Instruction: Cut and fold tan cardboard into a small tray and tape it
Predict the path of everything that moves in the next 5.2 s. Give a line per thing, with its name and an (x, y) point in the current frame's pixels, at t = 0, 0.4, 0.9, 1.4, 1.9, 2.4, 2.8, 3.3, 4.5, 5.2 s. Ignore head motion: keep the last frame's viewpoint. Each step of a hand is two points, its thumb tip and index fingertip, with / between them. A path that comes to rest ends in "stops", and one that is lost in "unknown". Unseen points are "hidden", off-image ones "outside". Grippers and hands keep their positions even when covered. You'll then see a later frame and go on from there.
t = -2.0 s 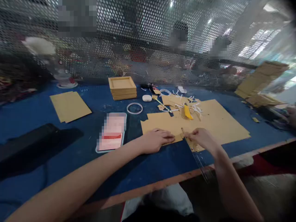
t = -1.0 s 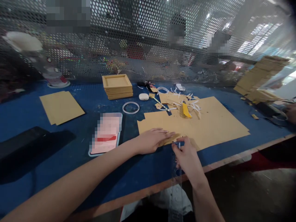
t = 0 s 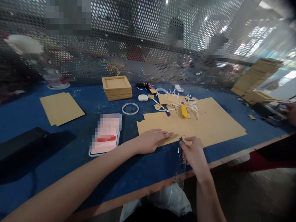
clear plastic ruler: (179, 174) (185, 162) (188, 152) stops
left hand: (159, 142)/(174, 136) (160, 138)/(171, 128) (161, 135)/(165, 132) (163, 154)/(162, 149) (164, 150)/(160, 150) (161, 141)/(159, 143) (160, 143)/(157, 145) (160, 145)/(156, 146) (161, 146)/(157, 148) (161, 146)/(170, 145)
right hand: (179, 141)/(184, 139) (189, 130)/(190, 128) (166, 145)/(166, 134) (174, 147)/(169, 148) (175, 147)/(171, 148) (170, 140)/(171, 140) (170, 140)/(174, 140) (170, 142)/(174, 142) (174, 142)/(178, 142) (175, 141)/(175, 136)

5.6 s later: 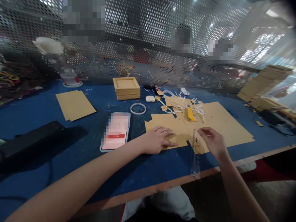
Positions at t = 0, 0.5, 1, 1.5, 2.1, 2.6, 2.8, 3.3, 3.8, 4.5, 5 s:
clear plastic ruler: (196, 154) (199, 157) (204, 185) (184, 194) (183, 189) (184, 191) (182, 192) (192, 190) (198, 191) (205, 182) (205, 149)
left hand: (168, 146)/(177, 146) (166, 145)/(176, 145) (166, 146)/(176, 144) (165, 146)/(176, 145) (167, 146)/(176, 145) (167, 146)/(176, 145) (166, 147)/(176, 145) (165, 145)/(176, 145) (166, 146)/(177, 145) (166, 146)/(177, 145) (170, 147)/(172, 141)
right hand: (196, 132)/(198, 133) (197, 139)/(206, 144) (184, 149)/(183, 144) (167, 154)/(169, 155) (172, 153)/(175, 157) (171, 154)/(173, 157) (168, 154)/(169, 157) (178, 150)/(180, 154) (183, 149)/(185, 153) (191, 146)/(194, 149) (199, 127)/(200, 129)

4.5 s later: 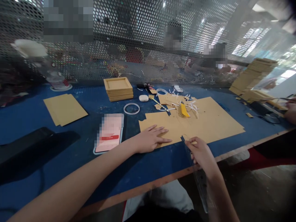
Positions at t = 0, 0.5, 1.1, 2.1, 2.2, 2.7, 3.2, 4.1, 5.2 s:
clear plastic ruler: (199, 174) (199, 143) (196, 140) stops
left hand: (161, 143)/(172, 141) (165, 144)/(166, 138) (164, 145)/(163, 138) (167, 151)/(166, 152) (166, 151)/(166, 151) (163, 143)/(160, 145) (161, 143)/(160, 145) (159, 145)/(163, 138) (159, 145)/(170, 145)
right hand: (185, 141)/(188, 144) (193, 122)/(193, 125) (170, 141)/(171, 138) (176, 148)/(173, 150) (175, 148)/(173, 149) (172, 143)/(174, 145) (173, 143)/(174, 145) (172, 144)/(174, 144) (177, 142)/(180, 144)

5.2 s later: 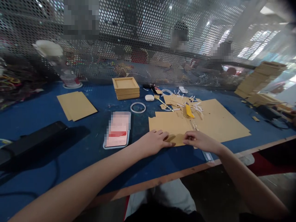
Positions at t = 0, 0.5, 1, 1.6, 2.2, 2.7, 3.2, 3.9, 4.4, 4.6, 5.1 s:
clear plastic ruler: (201, 140) (201, 140) (201, 140) (199, 142) (203, 155) (183, 167) (189, 163) (201, 154) (190, 165) (183, 171) (184, 169)
left hand: (164, 144)/(175, 145) (165, 144)/(175, 144) (164, 144)/(175, 143) (168, 143)/(173, 138) (168, 146)/(172, 136) (167, 145)/(166, 126) (166, 144)/(168, 130) (168, 146)/(168, 131) (163, 140)/(168, 130) (159, 137)/(167, 130) (158, 137)/(166, 132)
right hand: (183, 141)/(185, 144) (185, 142)/(189, 145) (190, 139)/(191, 138) (193, 129)/(200, 132) (194, 134)/(194, 128) (172, 141)/(173, 132) (173, 142)/(172, 134) (190, 135)/(190, 129) unknown

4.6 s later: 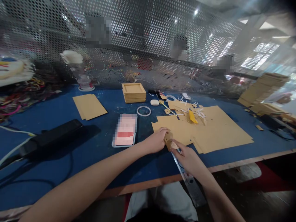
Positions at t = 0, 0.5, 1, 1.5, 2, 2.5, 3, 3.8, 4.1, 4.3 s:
notched tan cardboard sheet: (174, 131) (173, 130) (173, 130) (173, 129) (173, 130) (170, 126) (170, 126) (176, 128) (180, 130) (180, 128)
clear plastic ruler: (186, 173) (187, 171) (200, 164) (207, 152) (212, 144) stops
left hand: (162, 140)/(170, 134) (162, 140)/(169, 135) (162, 142)/(170, 136) (178, 148)/(172, 144) (176, 150)/(172, 147) (169, 135)/(170, 134) (171, 139)/(170, 132) (168, 144)/(172, 138) (167, 147)/(166, 143) (169, 143)/(165, 142)
right hand: (172, 147)/(168, 140) (175, 147)/(171, 141) (189, 141)/(188, 137) (204, 134)/(206, 133) (186, 141)/(184, 141) (180, 131)/(178, 132) (175, 136)/(170, 131) (185, 136)/(179, 136) (178, 147)/(176, 146) (179, 142)/(177, 143)

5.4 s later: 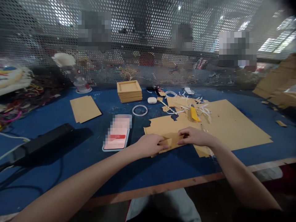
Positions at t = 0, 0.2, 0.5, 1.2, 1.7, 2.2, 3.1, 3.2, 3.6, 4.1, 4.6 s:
clear plastic ruler: (210, 152) (210, 152) (210, 152) (210, 152) (210, 152) (201, 166) (180, 200) (179, 200) (183, 196) (206, 197) (221, 211)
left hand: (170, 146)/(161, 149) (169, 145)/(162, 148) (168, 147)/(161, 149) (168, 149)/(161, 148) (169, 150)/(173, 147) stops
right hand: (178, 144)/(183, 143) (178, 144)/(183, 143) (177, 145)/(183, 143) (177, 145)/(183, 144) (179, 143)/(176, 135) unknown

